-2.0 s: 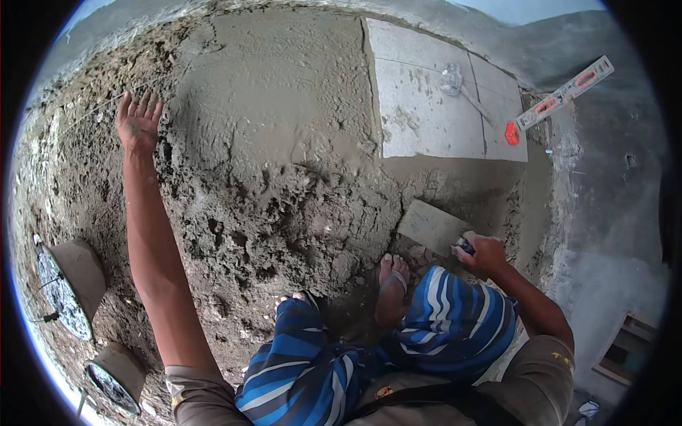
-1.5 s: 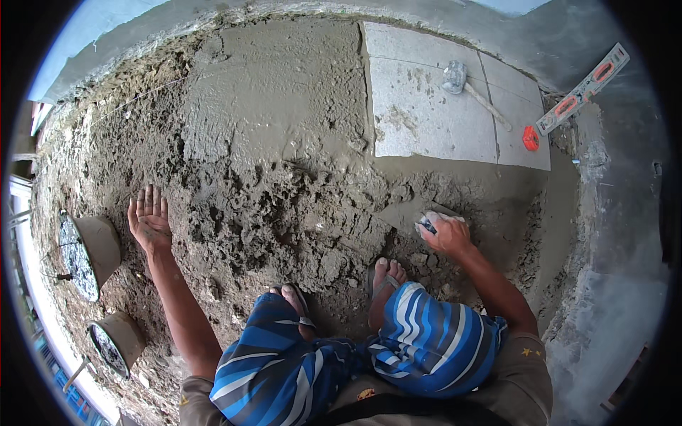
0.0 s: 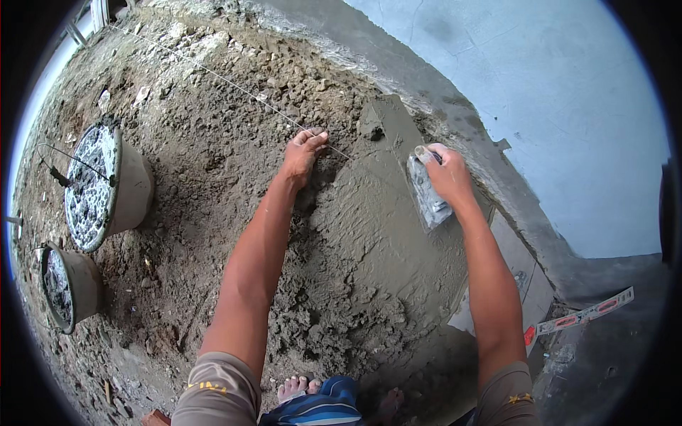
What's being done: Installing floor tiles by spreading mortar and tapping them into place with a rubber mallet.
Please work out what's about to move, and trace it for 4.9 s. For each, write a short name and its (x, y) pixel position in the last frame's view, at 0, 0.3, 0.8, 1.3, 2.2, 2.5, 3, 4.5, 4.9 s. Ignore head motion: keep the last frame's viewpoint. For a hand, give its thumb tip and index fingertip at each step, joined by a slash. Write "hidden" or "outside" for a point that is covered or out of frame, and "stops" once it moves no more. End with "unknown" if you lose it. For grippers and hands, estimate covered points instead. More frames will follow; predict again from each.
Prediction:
rectangular steel plastering trowel: (411, 162) (409, 153) (399, 159) (453, 192) (430, 181) (399, 142) (415, 192) (430, 361) (409, 235)
left hand: (323, 133)/(322, 130) (323, 137)/(322, 133) (320, 137)/(318, 132) (320, 136)/(317, 133) (321, 136)/(316, 134) (317, 135)/(312, 133) (316, 135)/(312, 133) (333, 111)/(326, 121) (259, 179)/(244, 161)
right hand: (422, 153)/(425, 152) (414, 147)/(418, 145) (411, 165)/(417, 156) (459, 190)/(462, 183) (435, 185)/(442, 179) (407, 138)/(416, 133) (419, 191)/(425, 186) (433, 377)/(442, 369) (413, 239)/(424, 231)

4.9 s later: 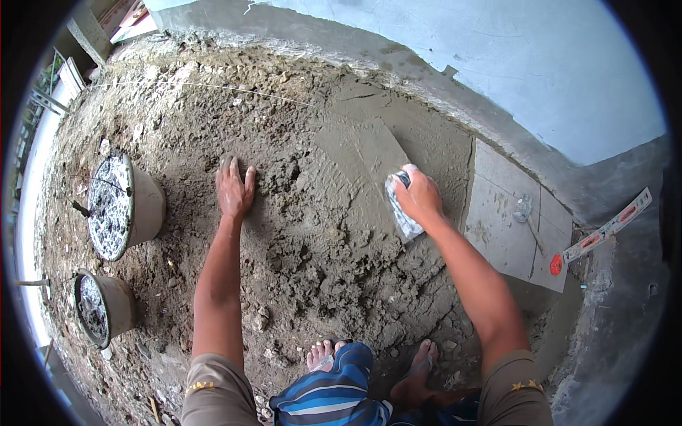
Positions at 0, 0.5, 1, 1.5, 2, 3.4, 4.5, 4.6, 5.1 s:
rectangular steel plastering trowel: (390, 177) (393, 145) (376, 126) (331, 127) (432, 161) (411, 227) (470, 321) (470, 320) (469, 315)
left hand: (251, 167)/(235, 157) (251, 173)/(237, 163) (248, 175)/(236, 164) (247, 175)/(235, 164) (248, 174)/(236, 163) (248, 169)/(234, 159) (228, 276)/(215, 265) (231, 258)/(218, 247) (224, 214)/(205, 207)
right hand: (394, 179)/(405, 171) (392, 146)/(402, 141) (378, 120)/(385, 123) (329, 120)/(338, 128) (428, 154)/(435, 161) (426, 241)/(433, 226) (469, 328)/(476, 325) (470, 327)/(476, 324) (476, 322)/(480, 309)

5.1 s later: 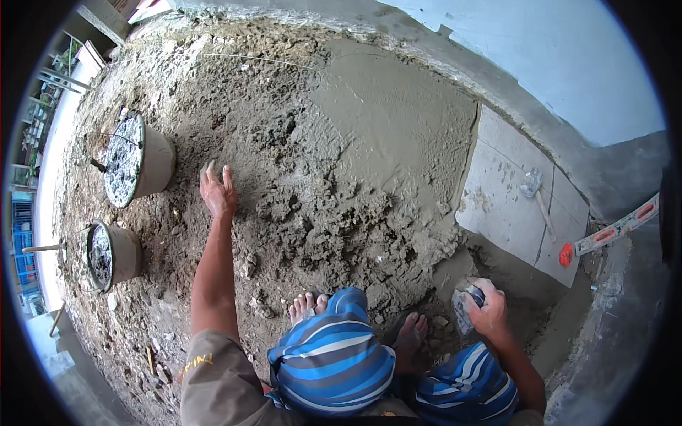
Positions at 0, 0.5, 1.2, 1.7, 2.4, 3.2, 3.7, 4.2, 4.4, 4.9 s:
rectangular steel plastering trowel: (458, 288) (291, 138) (395, 210) (396, 343) (373, 259) (298, 164) (331, 139) (326, 180) (343, 140) (334, 162)
right hand: (465, 296)/(472, 283) (308, 128)/(294, 135) (410, 218)/(416, 207) (404, 354)/(411, 343) (365, 260)/(376, 254) (309, 154)/(296, 159) (344, 152)/(351, 141) (336, 180)/(343, 173) (351, 151)/(360, 145) (343, 163)/(351, 157)

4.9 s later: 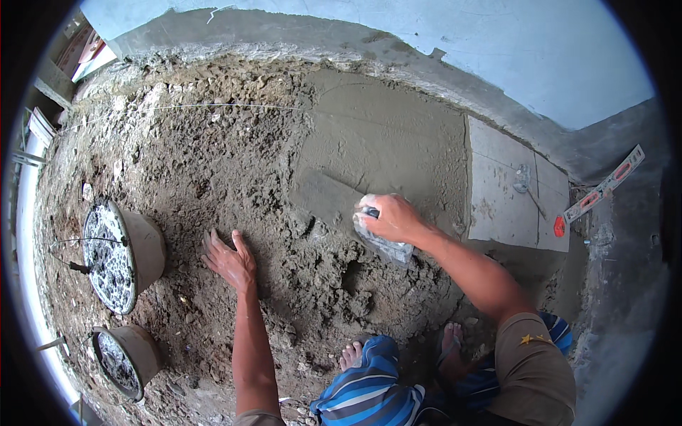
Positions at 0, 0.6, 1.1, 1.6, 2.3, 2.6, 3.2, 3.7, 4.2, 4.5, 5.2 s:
rectangular steel plastering trowel: (350, 212) (337, 162) (439, 201) (332, 197) (325, 234) (350, 209) (374, 330) (329, 269) (359, 219) (328, 270) (334, 279)
right hand: (361, 212)/(364, 202) (342, 172)/(350, 166) (442, 200)/(447, 194) (346, 197)/(350, 187) (336, 243)/(340, 231) (351, 223)/(358, 215) (387, 337)/(382, 324) (337, 262)/(337, 255) (364, 232)/(368, 224) (337, 276)/(340, 263) (340, 276)/(342, 264)

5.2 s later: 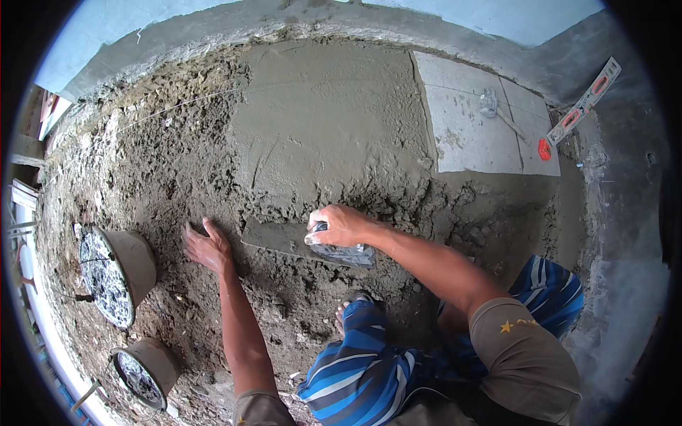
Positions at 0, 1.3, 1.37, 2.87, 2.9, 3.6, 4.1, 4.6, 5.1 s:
rectangular steel plastering trowel: (307, 242) (388, 202) (393, 204) (497, 270) (497, 269) (493, 233) (467, 240) hidden hidden
left hand: (205, 219)/(187, 223) (205, 221)/(187, 224) (206, 221)/(187, 224) (209, 248)/(190, 248) (213, 253)/(193, 253) (297, 337)/(274, 337) (324, 360)/(293, 363) outside outside
right hand: (311, 237)/(313, 226) (395, 224)/(392, 215) (396, 225)/(393, 217) (505, 289)/(509, 289) (505, 290)/(510, 291) (504, 235)/(498, 237) (482, 251)/(483, 245) (480, 239)/(481, 233) (417, 238)/(411, 223)

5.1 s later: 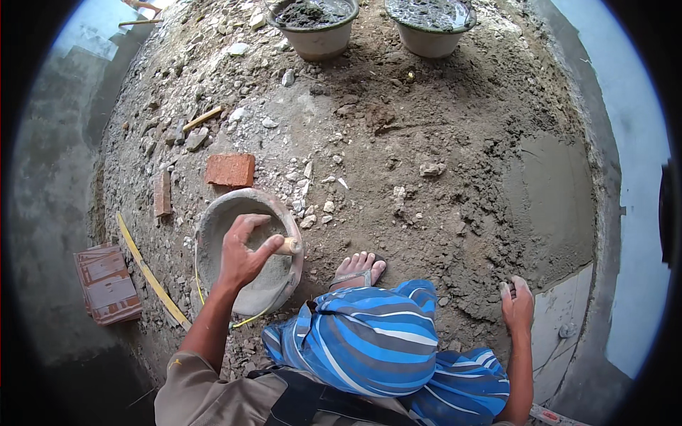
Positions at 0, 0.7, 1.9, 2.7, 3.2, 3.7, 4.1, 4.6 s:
red bucket with yellow handle: (249, 256) (284, 211) (361, 123) (313, 136) (254, 125) (246, 126) (263, 119) (265, 119)
wooden-handled masonry trowel: (273, 245) (313, 211) (388, 177) (433, 197) (552, 207) (585, 192) (584, 239) (582, 239)
left hand: (275, 242)/(261, 218) (232, 165)/(225, 177) (338, 106)/(331, 106) (254, 108)/(253, 106) (217, 122)/(202, 118) (207, 135)/(191, 140) (218, 124)/(200, 137) (229, 126)/(206, 135)
right hand: (506, 285)/(513, 278) (334, 216)/(343, 219) (386, 209)/(385, 213) (436, 251)/(430, 231) (531, 226)/(531, 224) (570, 193)/(571, 196) (571, 232)/(571, 235) (568, 233)/(568, 237)

